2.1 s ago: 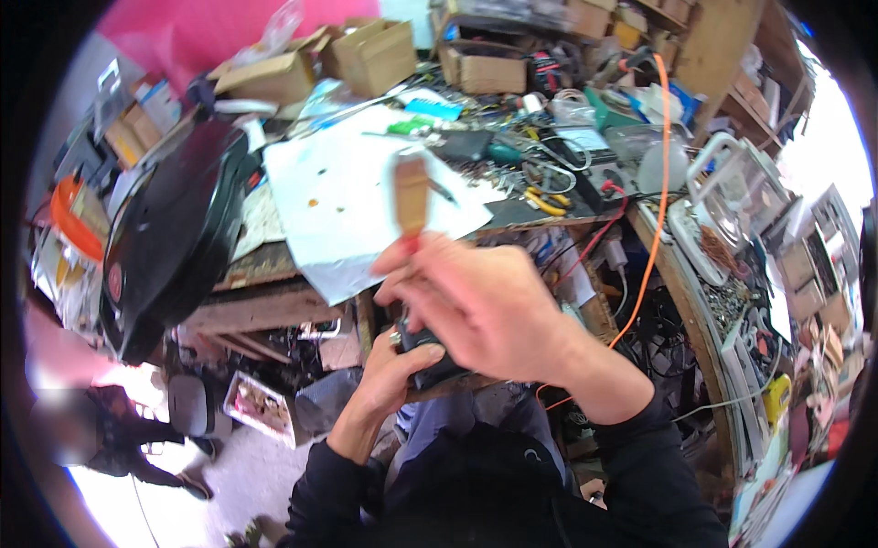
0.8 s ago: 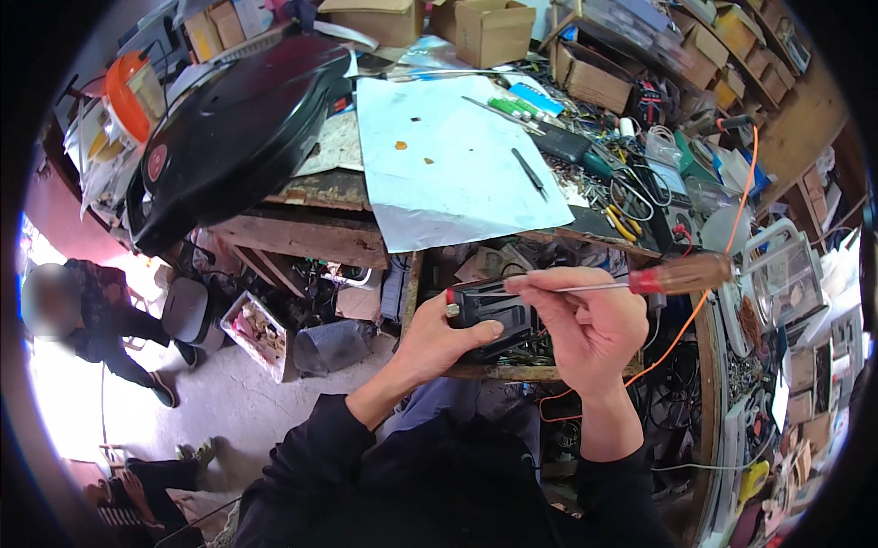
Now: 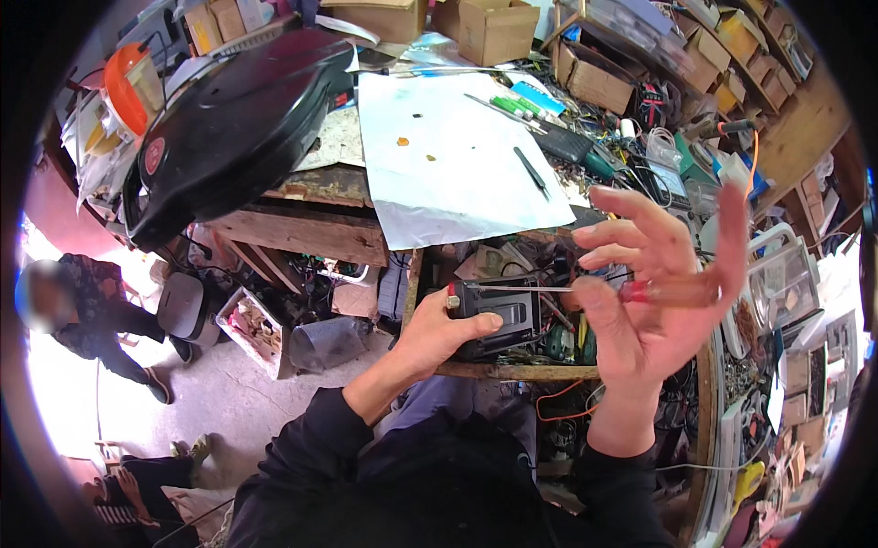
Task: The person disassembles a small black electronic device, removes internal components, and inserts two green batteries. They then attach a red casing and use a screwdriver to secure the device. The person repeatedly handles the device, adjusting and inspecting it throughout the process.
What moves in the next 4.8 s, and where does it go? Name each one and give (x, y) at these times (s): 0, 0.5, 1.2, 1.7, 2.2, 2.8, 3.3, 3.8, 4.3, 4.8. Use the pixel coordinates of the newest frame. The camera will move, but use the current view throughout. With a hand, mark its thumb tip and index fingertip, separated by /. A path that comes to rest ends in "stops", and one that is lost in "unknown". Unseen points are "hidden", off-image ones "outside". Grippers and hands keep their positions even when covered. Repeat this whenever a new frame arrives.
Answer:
screwdriver with amber and red handle: (615, 290) (619, 284) (620, 276) (616, 288) (612, 286) (608, 286) (651, 287) (639, 347) (594, 382) (590, 384)
left hand: (497, 319)/(490, 289) (498, 318)/(479, 266) (498, 324)/(484, 272) (497, 322)/(485, 274) (496, 322)/(484, 274) (495, 322)/(483, 275) (490, 315)/(481, 273) (483, 307)/(477, 273) stops
right hand: (573, 286)/(704, 167) (656, 286)/(729, 173) (648, 274)/(724, 170) (621, 283)/(724, 171) (622, 286)/(721, 179) (625, 284)/(700, 181) (705, 308)/(790, 193) (666, 353)/(758, 241) (586, 392)/(624, 337) (585, 400)/(596, 368)

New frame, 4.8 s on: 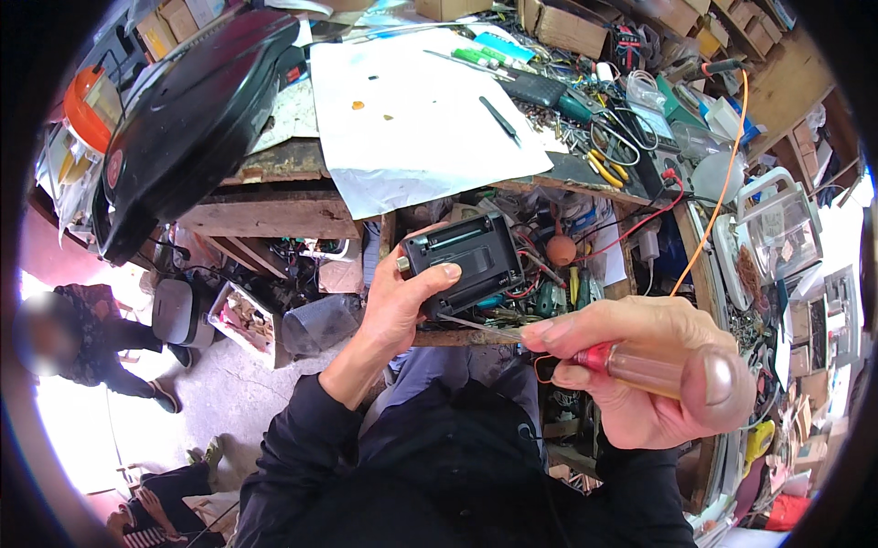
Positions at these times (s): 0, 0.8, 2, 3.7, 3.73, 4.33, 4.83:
red and black portable radio: (461, 263) (455, 273) (450, 280) (462, 276) (464, 275) (455, 265) (449, 267)
screwdriver with amber and red handle: (579, 353) (720, 238) (725, 208) (486, 120) stops
green battery: (492, 53) (492, 53) (492, 53) (492, 53) (492, 53) (502, 34) (520, 233)
left hand: (455, 269)/(449, 232) (431, 292)/(442, 233) (419, 285)/(438, 247) (456, 281)/(448, 244) (457, 281)/(449, 244) (444, 270)/(437, 239) (428, 272)/(443, 242)
right hand: (573, 377)/(584, 337) (704, 241)/(807, 178) (651, 206)/(725, 96) (511, 81)/(516, 81) (518, 72)/(522, 72) (513, 43)/(512, 25) (534, 223)/(539, 216)

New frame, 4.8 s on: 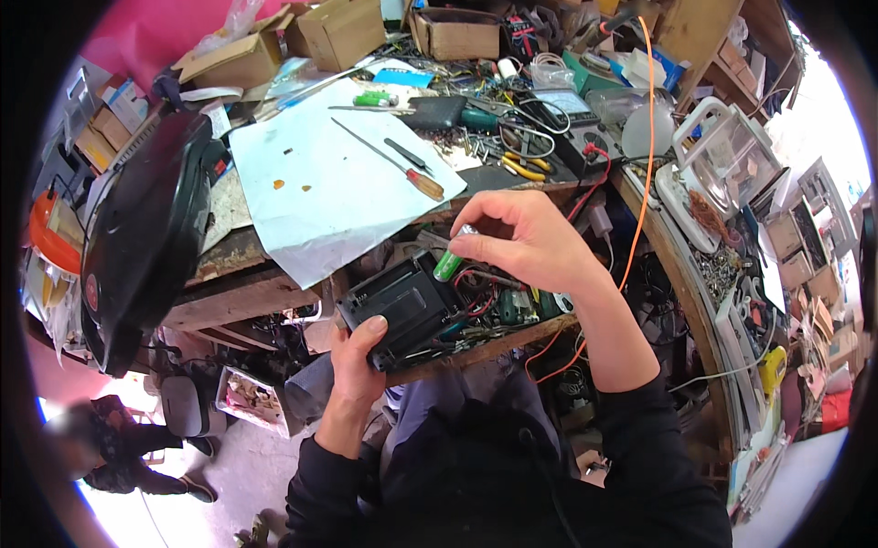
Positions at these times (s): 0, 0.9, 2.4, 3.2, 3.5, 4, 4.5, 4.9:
red and black portable radio: (399, 310) (396, 314) (403, 307) (413, 315) (407, 313) (410, 330) (409, 320) (408, 314)
green battery: (451, 260) (435, 288) (441, 279) (460, 300) (453, 295) (461, 310) (453, 294) (446, 287)
green battery: (369, 101) (369, 101) (380, 100) (408, 280) (398, 284) (403, 304) (400, 291) (400, 287)
left hand: (380, 320)/(389, 287) (367, 318)/(384, 288) (385, 316)/(384, 290) (401, 318)/(392, 284) (397, 322)/(391, 282) (408, 346)/(395, 289) (398, 332)/(390, 285) (401, 323)/(386, 282)
right hand: (457, 250)/(462, 241) (458, 335)/(422, 248) (403, 95)/(372, 92) (426, 283)/(405, 275) (416, 286)/(393, 268) (430, 303)/(414, 284) (402, 267)/(401, 245) (387, 99)/(386, 94)

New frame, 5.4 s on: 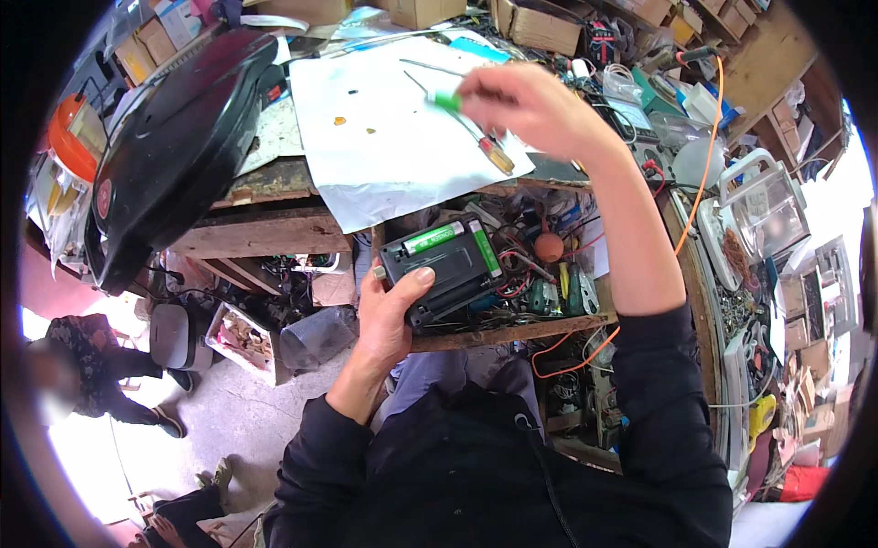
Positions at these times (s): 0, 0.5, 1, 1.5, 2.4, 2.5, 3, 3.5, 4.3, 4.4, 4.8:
red and black portable radio: (442, 270) (434, 274) (434, 273) (440, 271) (442, 269) (443, 269) (438, 272) (445, 280) (454, 291) (451, 292) (443, 306)
green battery: (447, 103) (454, 188) (462, 299) (474, 299) (465, 301) (460, 299) (443, 303) (436, 315) hidden hidden hidden
black battery cover: (514, 92) (514, 92) (514, 92) (514, 92) (511, 90) (519, 76) (513, 254) (484, 274) (461, 289) (459, 290) (455, 305)
left hand: (426, 273)/(424, 248) (431, 271)/(427, 247) (427, 279)/(417, 238) (437, 295)/(416, 238) (430, 279)/(423, 239) (424, 275)/(421, 241) (405, 267)/(431, 247) (425, 276)/(440, 254) (446, 297)/(444, 254) (442, 295)/(439, 252) (405, 318)/(432, 252)
right hand: (464, 114)/(466, 109) (473, 315)/(473, 303) (450, 319)/(459, 277) (445, 324)/(495, 217) (512, 111)/(525, 83) (523, 97)/(539, 65) (545, 298)/(522, 232) (527, 312)/(496, 260) (505, 321)/(484, 260) (500, 324)/(476, 265) (505, 300)/(482, 236)

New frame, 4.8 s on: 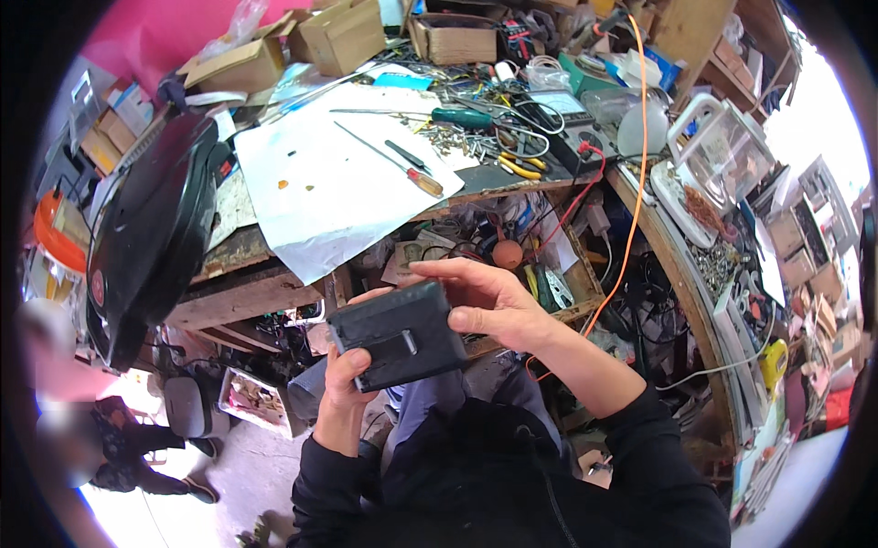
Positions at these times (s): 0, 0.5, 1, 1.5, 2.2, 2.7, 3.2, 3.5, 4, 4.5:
red and black portable radio: (398, 337) (412, 337) (429, 318) (451, 284) (407, 318) (354, 299) (358, 302) (374, 305) (376, 327) (381, 330)
black battery cover: (405, 334) (416, 337) (438, 320) (490, 289) (409, 290) (389, 285) (372, 280) (362, 278) (363, 304) (369, 309)
tiny black memory card: (292, 152) (292, 152) (292, 152) (292, 152) (292, 152) (292, 152) (317, 181) (341, 208) (406, 278) (415, 323)
left hand: (364, 355)/(385, 288) (387, 353)/(400, 296) (404, 308)/(409, 281) (407, 300)/(415, 286) (409, 351)/(385, 307) (372, 327)/(343, 288) (379, 337)/(341, 304) (388, 338)/(338, 299) (384, 339)/(337, 307) (391, 347)/(340, 304)
right hand: (449, 319)/(418, 265) (459, 322)/(435, 271) (453, 356)/(436, 261) (438, 357)/(441, 239) (438, 360)/(372, 277) (321, 158)/(323, 157) (288, 158)/(287, 158) (300, 139)/(296, 138) (428, 272)/(420, 265) (432, 335)/(426, 321)

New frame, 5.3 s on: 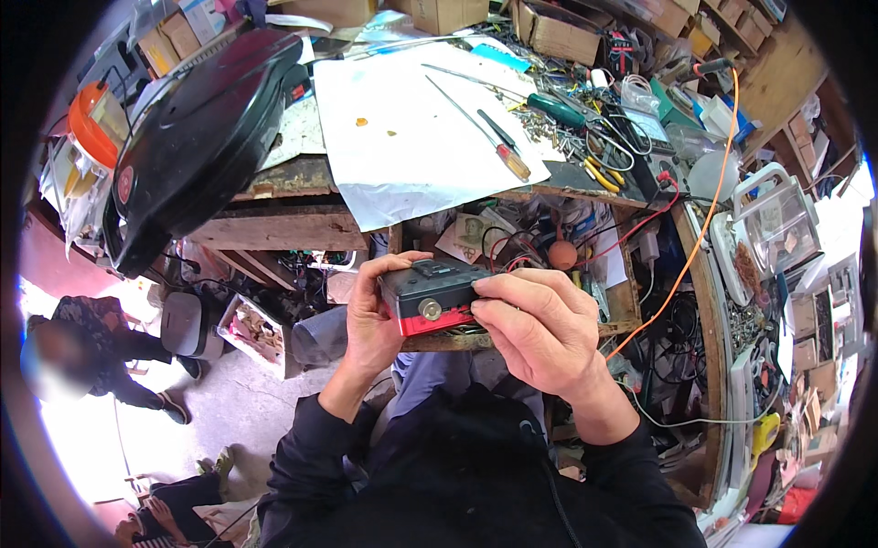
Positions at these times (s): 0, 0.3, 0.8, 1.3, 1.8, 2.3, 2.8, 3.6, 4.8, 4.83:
red and black portable radio: (435, 296) (438, 293) (437, 292) (436, 291) (440, 278) stops
right hand: (487, 316)/(485, 304) (494, 314)/(489, 297) (490, 308)/(491, 293) (484, 303)/(487, 293) (499, 283)/(503, 269) (498, 279)/(504, 268) (498, 282)/(500, 270) (499, 268)/(504, 259) (500, 275)/(499, 270) (500, 276)/(500, 271)

